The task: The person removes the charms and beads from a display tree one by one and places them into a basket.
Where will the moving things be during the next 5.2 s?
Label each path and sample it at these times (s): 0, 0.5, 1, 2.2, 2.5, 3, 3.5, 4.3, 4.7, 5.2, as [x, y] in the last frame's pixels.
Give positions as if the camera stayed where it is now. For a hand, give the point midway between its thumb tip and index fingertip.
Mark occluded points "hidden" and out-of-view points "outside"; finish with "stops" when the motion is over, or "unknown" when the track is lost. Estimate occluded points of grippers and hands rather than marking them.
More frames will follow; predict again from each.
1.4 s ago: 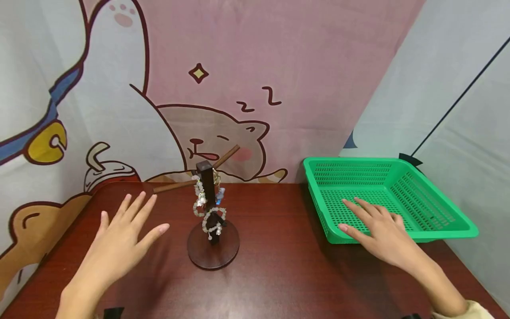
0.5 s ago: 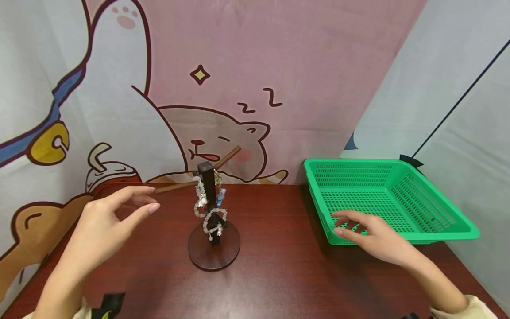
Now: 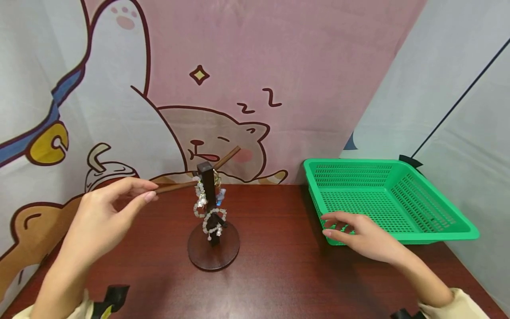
clear bead bracelet with small charms: [214, 223] [214, 223] [214, 223] [214, 223] [214, 224] [215, 225] [220, 228] [234, 242] [237, 239] [251, 230]
right hand: [328, 228] [301, 227] [266, 226] [228, 217] [228, 217] [231, 221] [237, 225] [247, 230] [253, 227] [266, 220]

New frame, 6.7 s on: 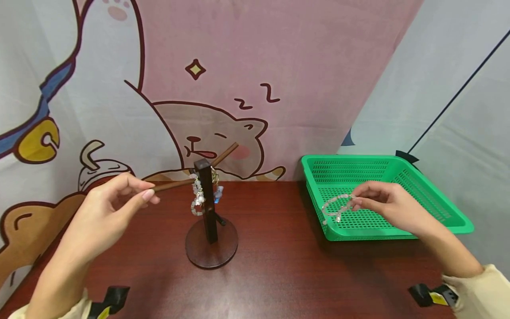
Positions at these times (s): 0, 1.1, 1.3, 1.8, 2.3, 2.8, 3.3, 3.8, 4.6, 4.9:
clear bead bracelet with small charms: [337, 207] [353, 219] [342, 222] [342, 222] [342, 222] [342, 222] hidden hidden hidden hidden
right hand: [359, 201] [374, 216] [373, 217] [363, 211] [340, 204] [315, 200] [288, 201] [267, 204] [238, 195] [232, 188]

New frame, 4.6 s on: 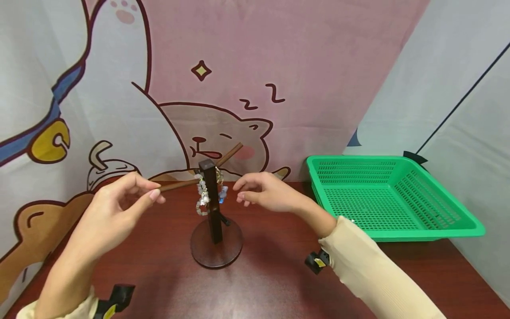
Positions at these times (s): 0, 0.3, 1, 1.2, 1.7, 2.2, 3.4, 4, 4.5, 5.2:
gold keychain with blue charm: [222, 185] [222, 185] [222, 187] [222, 188] [223, 189] [225, 187] [231, 181] [238, 175] [242, 172] [248, 166]
right hand: [242, 195] [237, 189] [230, 184] [231, 187] [233, 188] [237, 186] [243, 182] [252, 177] [256, 172] [260, 167]

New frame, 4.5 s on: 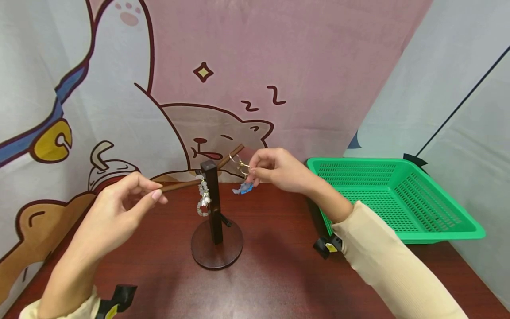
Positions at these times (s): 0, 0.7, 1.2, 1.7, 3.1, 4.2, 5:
gold keychain with blue charm: [243, 173] [249, 167] [252, 165] [257, 169] [296, 185] [356, 201] [367, 225]
right hand: [258, 173] [262, 168] [265, 166] [270, 166] [309, 183] [369, 200] [388, 222]

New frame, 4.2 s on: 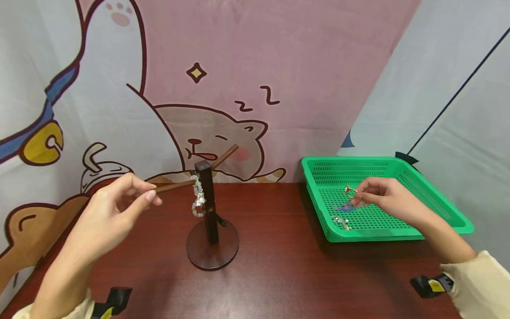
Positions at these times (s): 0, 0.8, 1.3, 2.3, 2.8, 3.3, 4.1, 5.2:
gold keychain with blue charm: [349, 198] [360, 222] [346, 225] stops
right hand: [362, 197] [380, 218] [381, 214] [348, 206] [319, 205] [293, 205] [257, 189] [240, 151]

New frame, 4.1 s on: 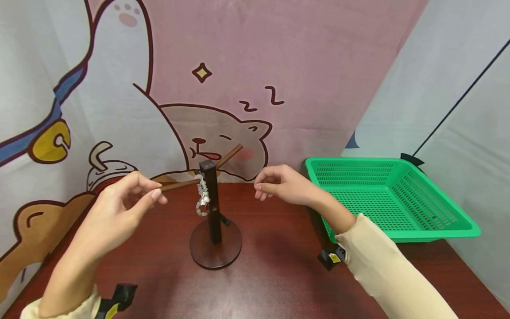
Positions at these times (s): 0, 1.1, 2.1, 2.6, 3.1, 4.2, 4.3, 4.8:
dark wooden jewelry display tree: [214, 213] [213, 213] [215, 209] [216, 210] [216, 209] [222, 210] stops
left hand: [165, 193] [166, 192] [170, 172] [200, 212] [222, 224] [212, 224] [211, 224] [203, 215]
right hand: [261, 189] [244, 151] [254, 160] [255, 160] [255, 160] [260, 188] [260, 194] [255, 208]

